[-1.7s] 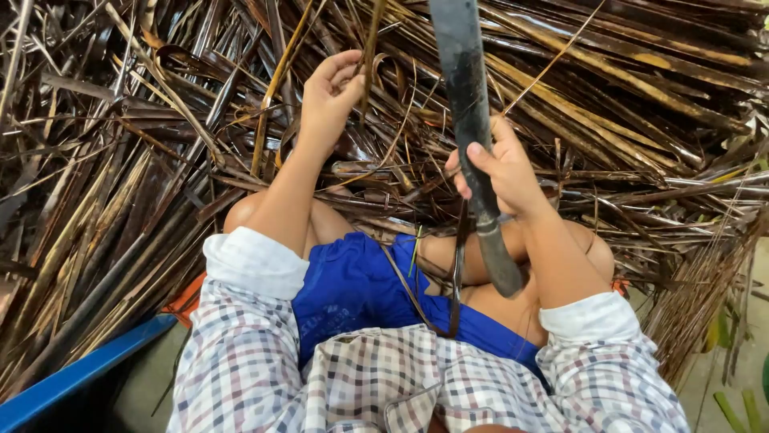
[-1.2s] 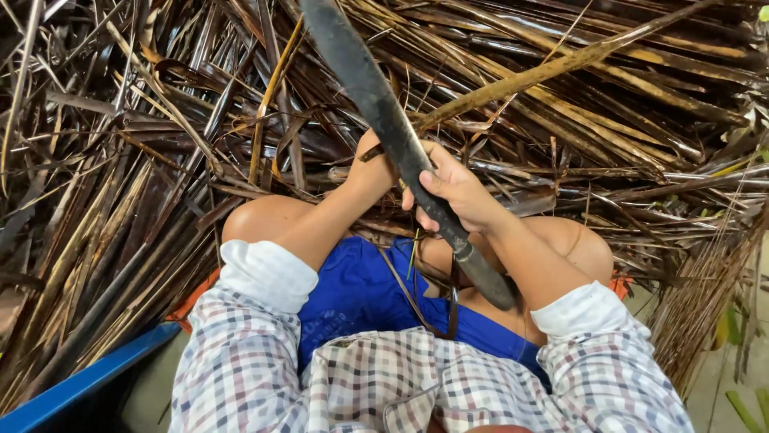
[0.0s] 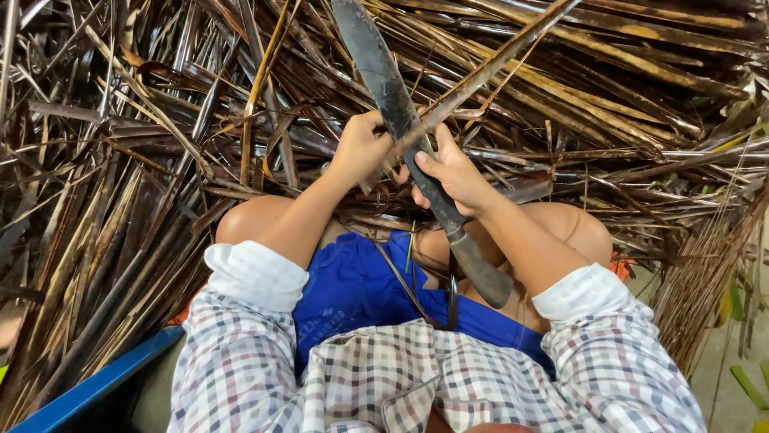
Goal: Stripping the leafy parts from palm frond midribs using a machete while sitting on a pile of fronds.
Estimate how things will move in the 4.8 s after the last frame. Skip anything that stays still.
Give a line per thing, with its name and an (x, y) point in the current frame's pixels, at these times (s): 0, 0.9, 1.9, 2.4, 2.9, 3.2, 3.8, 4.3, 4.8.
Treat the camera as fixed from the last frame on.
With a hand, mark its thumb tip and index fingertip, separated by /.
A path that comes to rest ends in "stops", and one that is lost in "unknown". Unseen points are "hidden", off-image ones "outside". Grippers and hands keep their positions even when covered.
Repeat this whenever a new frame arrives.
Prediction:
machete: (406, 126) (410, 123) (445, 111) (532, 76) (567, 67) (591, 64) (599, 69) (420, 89) (400, 102)
palm leaflet with midrib: (499, 60) (462, 65) (488, 52) (536, 53) (510, 61) (448, 70) (455, 50) (464, 23) (504, 49)
left hand: (398, 134)/(406, 129) (394, 142)/(404, 129) (402, 127)/(405, 121) (381, 127)/(382, 125) (321, 115)/(325, 114) (181, 125)/(188, 116) (244, 83)/(246, 66) (402, 100)/(409, 93) (411, 110)/(417, 113)
right hand: (416, 155)/(417, 126) (420, 151)/(422, 103) (448, 127)/(457, 85) (530, 76)/(553, 39) (568, 64)/(594, 38) (592, 61)/(618, 38) (605, 57)/(633, 31) (437, 144)/(456, 76) (425, 155)/(432, 91)

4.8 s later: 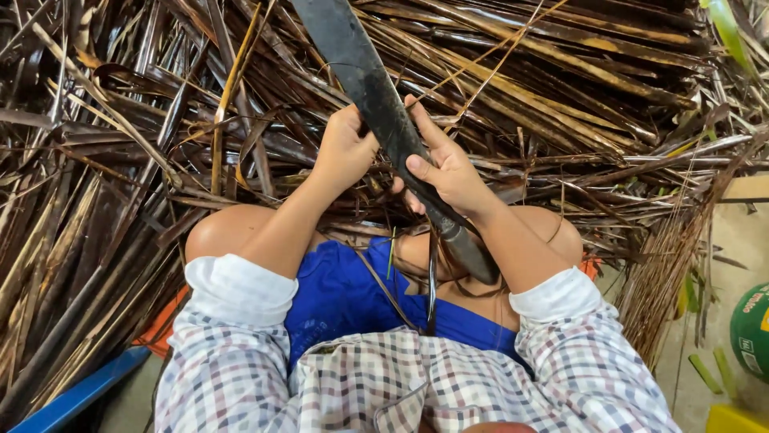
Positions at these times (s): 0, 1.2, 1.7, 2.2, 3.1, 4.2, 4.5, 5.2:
machete: (380, 108) (415, 106) (502, 86) (530, 81) (574, 93) (530, 89) (483, 95) (443, 111)
palm leaflet with midrib: (481, 58) (497, 55) (469, 78) (467, 68) (405, 58) (396, 51) (371, 62) (308, 87)
left hand: (391, 117)/(397, 119) (392, 114)/(398, 117) (379, 110)/(389, 111) (345, 96)/(354, 96) (243, 59)/(257, 63) (262, 56)/(277, 57) (223, 75)/(231, 64) (215, 112)/(219, 99)
right hand: (406, 161)/(411, 98) (425, 147)/(437, 84) (500, 111)/(523, 50) (534, 96)/(560, 44) (595, 79)/(623, 43) (531, 84)/(532, 72) (478, 112)/(519, 87) (429, 299)/(418, 286)

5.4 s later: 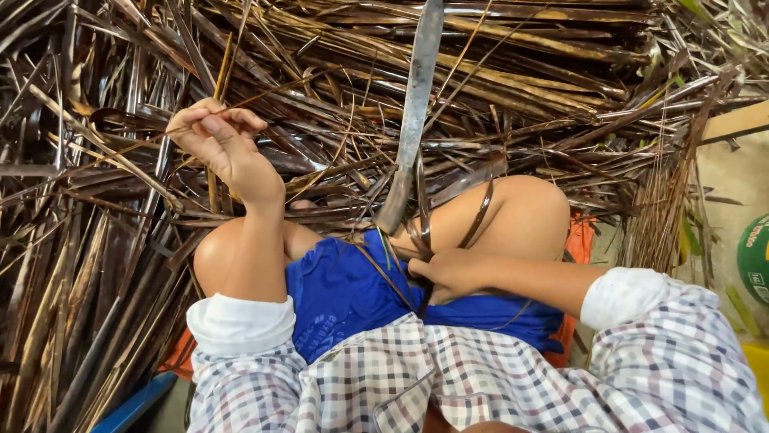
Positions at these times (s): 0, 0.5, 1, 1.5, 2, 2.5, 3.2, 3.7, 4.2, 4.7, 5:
palm leaflet with midrib: (282, 88) (282, 94) (285, 95) (281, 100) (276, 102) (273, 105) (239, 114) (212, 120) (257, 113) (283, 115) (280, 116)
dark glossy leaf strip: (424, 214) (425, 215) (427, 218) (426, 219) (426, 223) (423, 224) (415, 228) (415, 227) (443, 219) (448, 175) (522, 86)
left hand: (201, 123)/(206, 114) (208, 119)/(216, 113) (213, 119)/(218, 112) (218, 119)/(220, 112) (214, 120)/(216, 115) (221, 119)/(227, 119) (203, 127)/(211, 125) (185, 133)/(197, 127) (223, 123)/(233, 119) (248, 117)/(255, 116) (245, 116)/(252, 115)
right hand: (431, 305)/(409, 270) (399, 317)/(388, 298) (415, 308)/(393, 296) (425, 313)/(399, 292) (410, 317)/(389, 291) (399, 321)/(382, 300) (399, 303)/(379, 303) (392, 299)/(411, 296) (428, 284)/(418, 296) (534, 207)/(521, 218) (636, 60)/(613, 31)

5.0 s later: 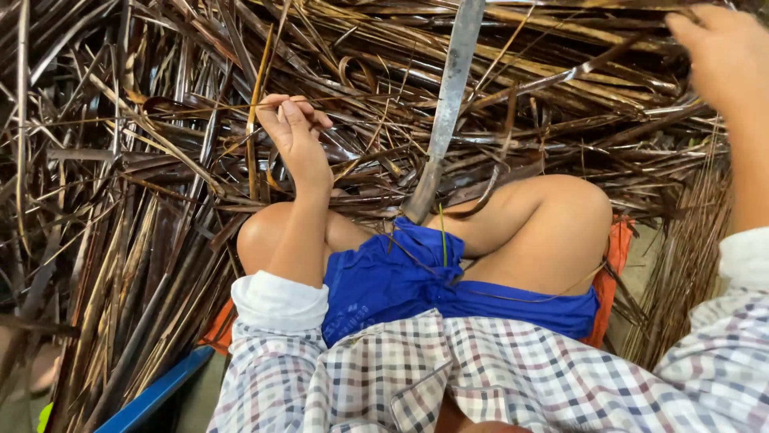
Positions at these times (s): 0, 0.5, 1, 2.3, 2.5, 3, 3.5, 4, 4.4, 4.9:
machete: (451, 96) (451, 96) (451, 96) (463, 91) (473, 92) (441, 89) (428, 105) (430, 93) (407, 106) (400, 106)
palm leaflet with midrib: (318, 105) (311, 100) (307, 98) (344, 79) (342, 80) (366, 89) (459, 75) (489, 63) (476, 67) (473, 76)
thin tan leaf strip: (411, 256) (419, 260) (545, 163) stops
left hand: (285, 104)/(291, 103) (280, 105)/(285, 106) (282, 108)/(289, 107) (313, 95)/(311, 99) (314, 96)/(309, 101) (341, 104)/(336, 103) (367, 119)/(367, 113) (407, 111)/(406, 104) (391, 127)/(409, 122) (385, 131)/(398, 126)
right hand: (695, 49)/(672, 16) (484, 301)/(468, 299) unknown

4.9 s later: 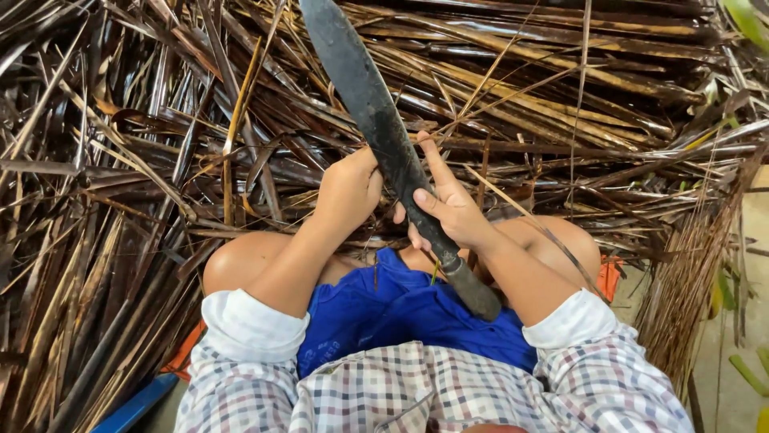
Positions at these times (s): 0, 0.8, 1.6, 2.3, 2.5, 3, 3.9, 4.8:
machete: (390, 147) (390, 147) (413, 146) (464, 129) (491, 117) (508, 107) (414, 133) (470, 133)
palm leaflet with midrib: (469, 117) (472, 116) (467, 115) (421, 129) (425, 134) (354, 104) (453, 117) (416, 131)
left hand: (374, 165)/(388, 161) (372, 166)/(389, 170) (389, 156)/(389, 157) (363, 148)/(374, 146) (366, 155)/(373, 155) (329, 126)/(333, 126) (378, 150)/(390, 162) (365, 151)/(375, 159)
right hand: (418, 193)/(422, 133) (414, 201)/(417, 139) (430, 186)/(439, 123) (469, 154)/(479, 96) (491, 137)/(506, 85) (504, 130)/(531, 79) (430, 177)/(440, 117) (472, 155)/(486, 90)

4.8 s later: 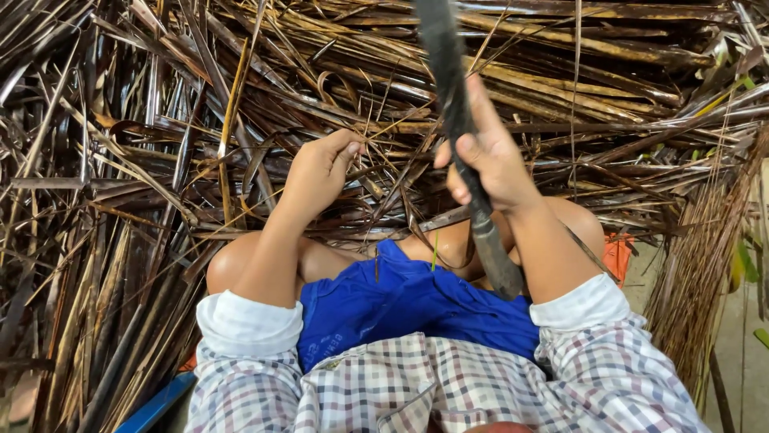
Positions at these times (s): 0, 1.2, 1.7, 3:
machete: (457, 118) (421, 126) (477, 118) (511, 97)
palm leaflet with midrib: (402, 120) (387, 131) (401, 121) (323, 74)
left hand: (352, 145)/(364, 152) (360, 149)/(367, 145) (342, 151)/(360, 140) (271, 121)/(283, 114)
right hand: (456, 141)/(469, 72) (431, 157)/(432, 96) (472, 126)/(486, 61) (505, 99)/(548, 47)

